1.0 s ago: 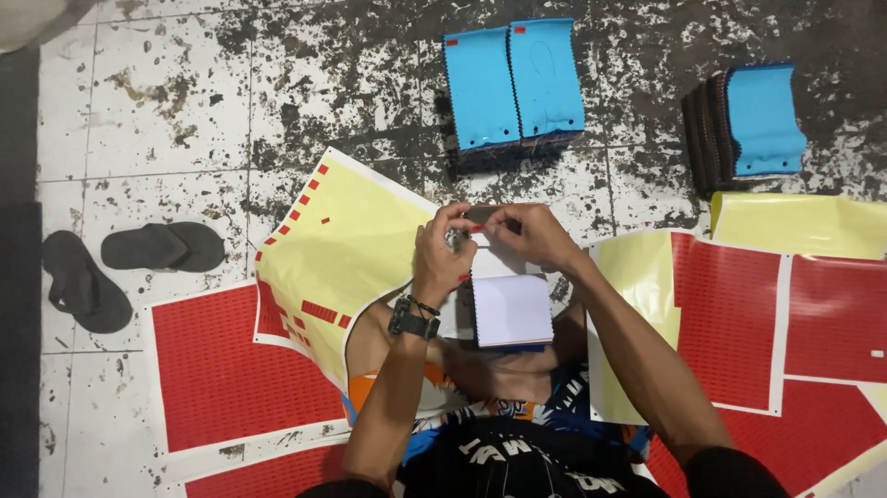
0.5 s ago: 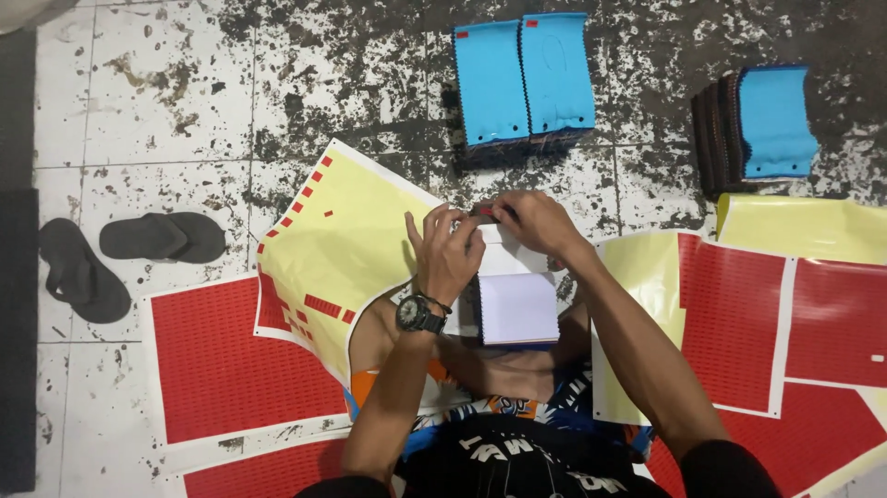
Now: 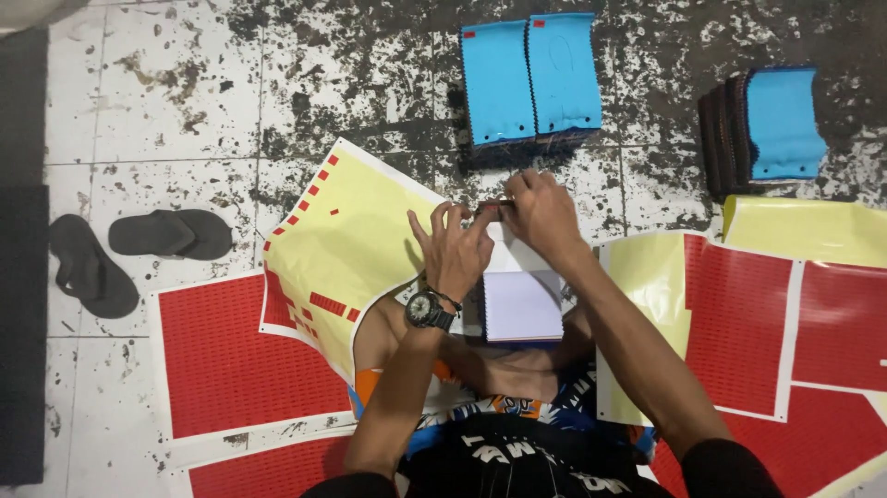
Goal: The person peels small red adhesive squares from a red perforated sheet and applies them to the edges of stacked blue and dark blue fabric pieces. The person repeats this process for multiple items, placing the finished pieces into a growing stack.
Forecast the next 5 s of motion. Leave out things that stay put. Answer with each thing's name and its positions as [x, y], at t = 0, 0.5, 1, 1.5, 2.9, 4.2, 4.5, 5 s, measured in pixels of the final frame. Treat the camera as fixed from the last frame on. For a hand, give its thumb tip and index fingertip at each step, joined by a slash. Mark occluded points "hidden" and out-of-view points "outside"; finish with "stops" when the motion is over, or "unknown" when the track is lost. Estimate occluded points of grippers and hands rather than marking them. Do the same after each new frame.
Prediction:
small red sticker: [469, 268] [466, 265] [465, 269] hidden [458, 260] hidden [465, 252] [488, 239]
left hand: [479, 234]/[488, 217] [458, 233]/[455, 200] [474, 238]/[482, 200] [484, 229]/[482, 226] [470, 218]/[469, 192] [478, 230]/[486, 215] [467, 214]/[465, 195] [497, 186]/[496, 171]
right hand: [510, 207]/[510, 195] [507, 210]/[514, 217] [498, 234]/[495, 228] [500, 218]/[500, 217] [504, 232]/[499, 224] [506, 211]/[507, 206] [511, 215]/[516, 221] [500, 242]/[492, 238]

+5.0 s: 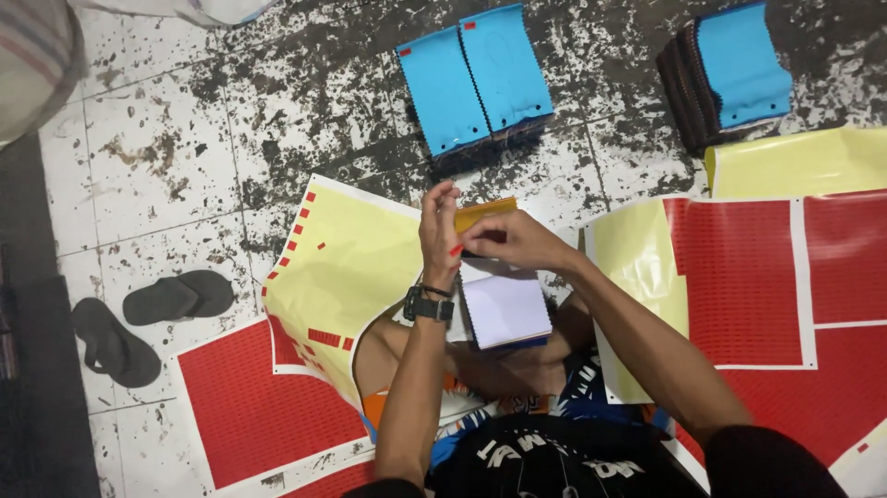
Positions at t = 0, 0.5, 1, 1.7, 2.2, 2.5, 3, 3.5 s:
small red sticker: [456, 250] [467, 230] [456, 220] hidden hidden hidden hidden hidden
small red sticker: hidden hidden hidden hidden hidden [461, 248] [456, 220] hidden
left hand: [453, 197]/[452, 182] [424, 210]/[421, 200] [452, 235]/[450, 231] [438, 233]/[441, 221] [438, 189]/[450, 181] [432, 191]/[436, 184] [450, 236]/[447, 235] [454, 240]/[456, 226]
right hand: [466, 252]/[460, 248] [474, 232]/[473, 231] [470, 223]/[470, 224] [471, 217]/[477, 217] [467, 254]/[461, 249] [472, 250]/[469, 249] [465, 224]/[465, 226] [476, 216]/[482, 202]

